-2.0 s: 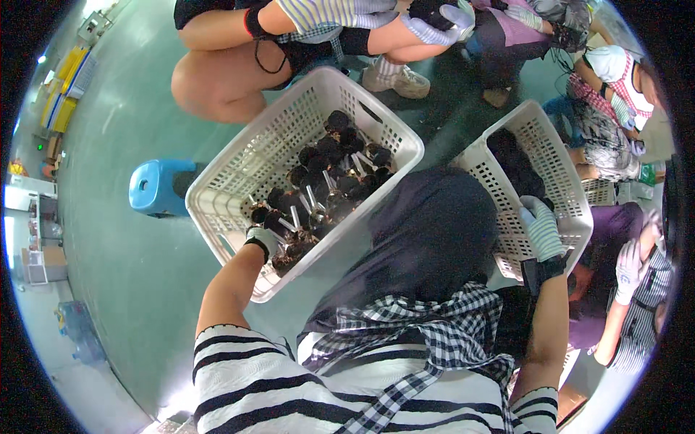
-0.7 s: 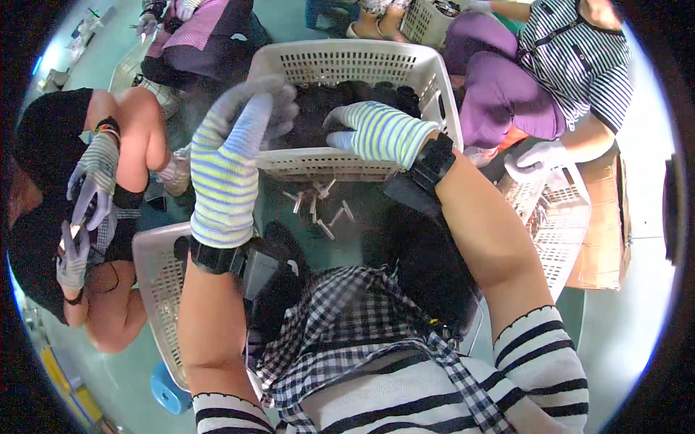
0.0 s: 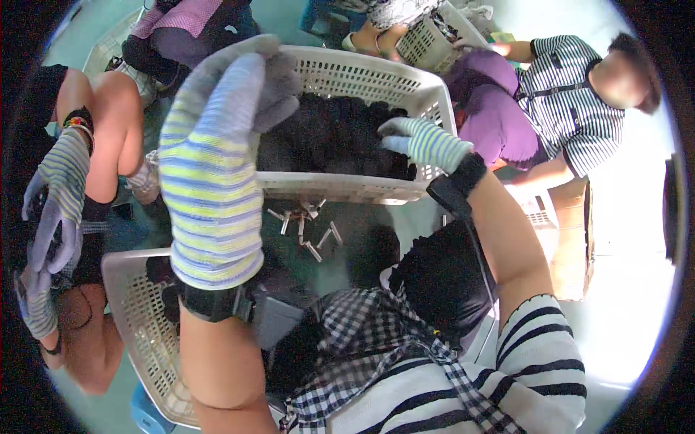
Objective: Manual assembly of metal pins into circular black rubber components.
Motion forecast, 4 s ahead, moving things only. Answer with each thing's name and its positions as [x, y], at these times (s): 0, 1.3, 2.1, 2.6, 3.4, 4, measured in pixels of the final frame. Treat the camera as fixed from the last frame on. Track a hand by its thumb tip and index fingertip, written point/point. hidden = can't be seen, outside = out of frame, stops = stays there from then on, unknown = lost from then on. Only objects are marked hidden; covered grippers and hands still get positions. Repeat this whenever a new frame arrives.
black round rubber disc: hidden hidden [242, 33] [282, 69] [325, 111] [351, 139]
forked metal bracket with pin: hidden hidden hidden hidden [357, 180] [411, 130]
left hand: [256, 77]/[272, 44] [339, 71]/[328, 55] [212, 80]/[172, 37] [286, 68]/[252, 43] [302, 96]/[313, 85] [378, 132]/[373, 96]
right hand: [390, 144]/[386, 133] [355, 115]/[354, 118] [323, 251]/[310, 252] [366, 255]/[360, 246] [408, 209]/[402, 192] [399, 211]/[420, 172]

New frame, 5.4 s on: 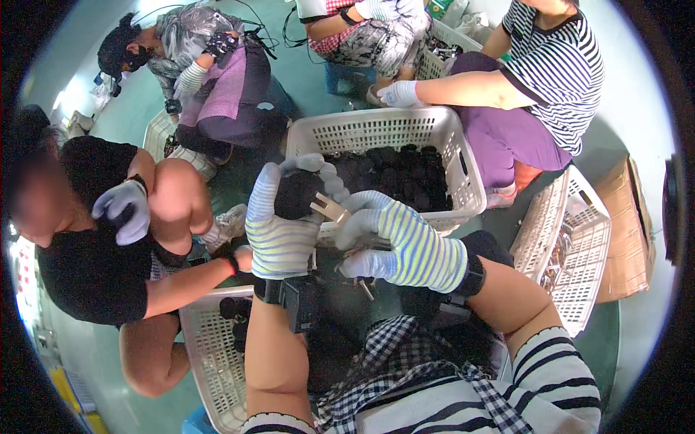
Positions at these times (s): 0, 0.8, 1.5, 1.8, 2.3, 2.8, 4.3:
black round rubber disc: [298, 193] [317, 206] [313, 204] [277, 184] [310, 136] [225, 369] hidden
forked metal bracket with pin: [331, 210] [330, 226] [325, 224] [313, 191] [320, 175] hidden hidden
left hand: [261, 167]/[308, 163] [271, 172]/[339, 185] [269, 174]/[327, 180] [229, 174]/[270, 157] [338, 195]/[341, 179] [223, 372]/[214, 359] [246, 400]/[241, 389]
right hand: [346, 276]/[348, 245] [335, 233]/[344, 249] [339, 239]/[335, 220] [357, 216]/[354, 205] [342, 222]/[337, 210] [353, 222]/[345, 211] [383, 222]/[378, 206]

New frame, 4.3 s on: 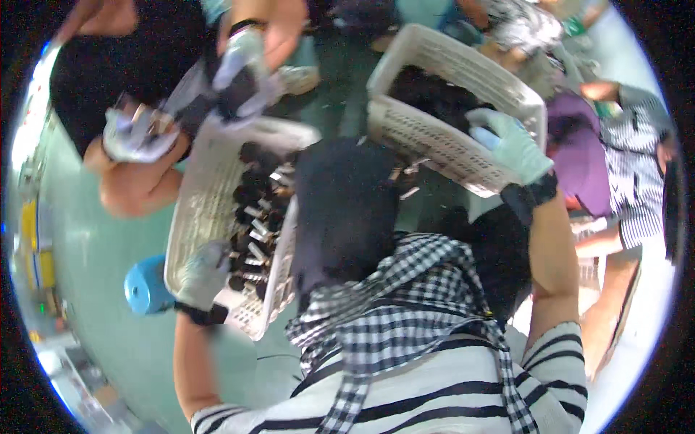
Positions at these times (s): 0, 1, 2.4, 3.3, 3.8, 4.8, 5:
forked metal bracket with pin: hidden hidden hidden hidden [444, 123] [442, 135] [443, 139]
left hand: [224, 259]/[224, 245] [469, 12]/[473, 13] [452, 42]/[455, 39] [441, 79]/[446, 74] [441, 97]/[446, 93] stops
right hand: [479, 132]/[475, 119] [480, 135]/[474, 132] [415, 213]/[418, 210] [447, 133]/[450, 121] [447, 135]/[449, 122] [445, 140]/[451, 134] [446, 147]/[452, 140]

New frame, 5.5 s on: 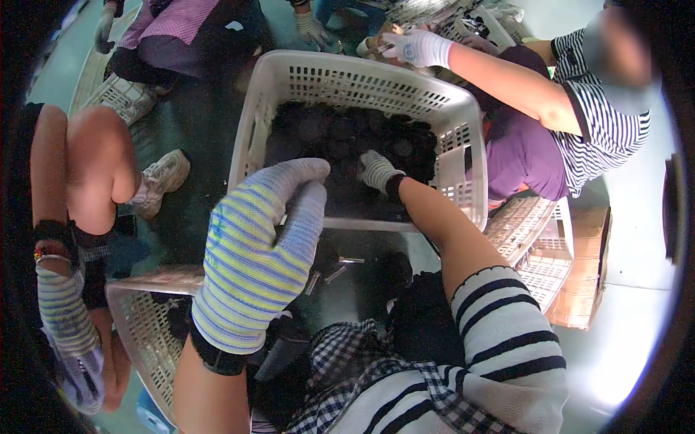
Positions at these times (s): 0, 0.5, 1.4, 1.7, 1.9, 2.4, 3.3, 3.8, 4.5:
forked metal bracket with pin: [359, 169] [355, 174] [567, 234] [301, 391] [288, 371] [277, 384] [269, 420] [279, 379] [292, 377]
left hand: [307, 191]/[319, 174] [307, 191]/[319, 175] [388, 143]/[388, 141] [326, 137]/[312, 133] [319, 143]/[306, 133] [329, 153]/[331, 142] [332, 148]/[328, 132] [338, 156]/[334, 128] [339, 156]/[335, 136]
right hand: [360, 178]/[364, 164] [356, 187]/[362, 173] [518, 220]/[526, 188] [318, 425]/[320, 419] [303, 409]/[308, 399] [297, 419]/[305, 409] outside [310, 406]/[310, 403] [326, 408]/[315, 397]

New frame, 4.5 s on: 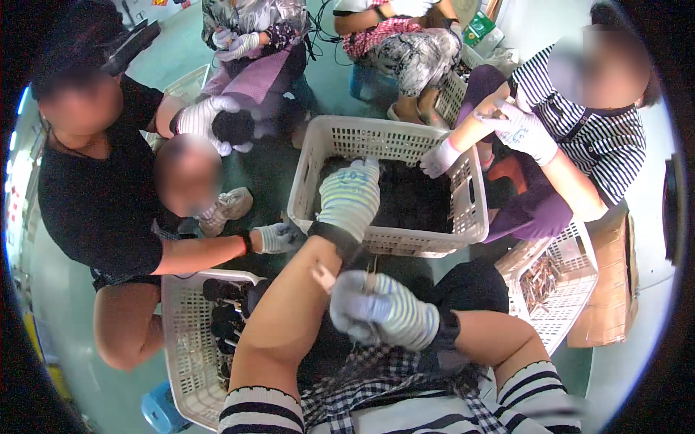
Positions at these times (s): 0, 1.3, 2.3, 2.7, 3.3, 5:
forked metal bracket with pin: [326, 278] [330, 301] [350, 258] [363, 273] [356, 267] [460, 156]
left hand: [368, 179]/[365, 167] [371, 178]/[373, 168] [377, 171]/[379, 151] [377, 171]/[379, 150] [377, 167]/[378, 148] [337, 101]/[383, 118]
right hand: [343, 299]/[337, 309] [349, 325]/[347, 333] [352, 281]/[351, 305] [343, 302]/[348, 321] [348, 304]/[350, 315] [484, 194]/[428, 198]

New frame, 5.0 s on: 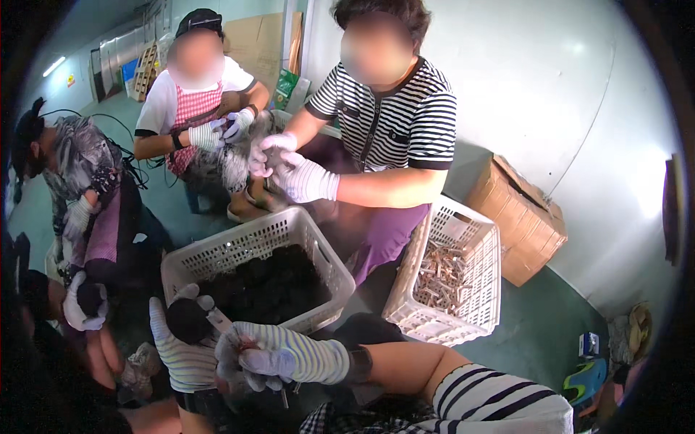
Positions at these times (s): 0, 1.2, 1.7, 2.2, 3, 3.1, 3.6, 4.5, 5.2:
forked metal bracket with pin: [225, 327] [220, 351] [206, 349] [202, 339] [216, 341] [209, 335] [243, 273] [230, 280] [221, 251]
black round rubber disc: [188, 320] [196, 323] [180, 325] [174, 318] [204, 330] [195, 325] [223, 238] [214, 243] [218, 208]
left hand: [146, 301]/[183, 290] [159, 293]/[201, 292] [137, 292]/[189, 293] [142, 291]/[193, 296] [171, 312]/[218, 312] [160, 303]/[205, 303] [191, 316]/[173, 295] [214, 364]/[219, 389] [204, 295]/[197, 277]
right hand: [245, 358]/[226, 361] [251, 391]/[245, 392] [235, 384]/[239, 387] [198, 349]/[211, 364] [211, 350]/[225, 365] [217, 352]/[219, 345] [246, 298]/[244, 304] [231, 299]/[225, 307] [217, 270]/[208, 275]

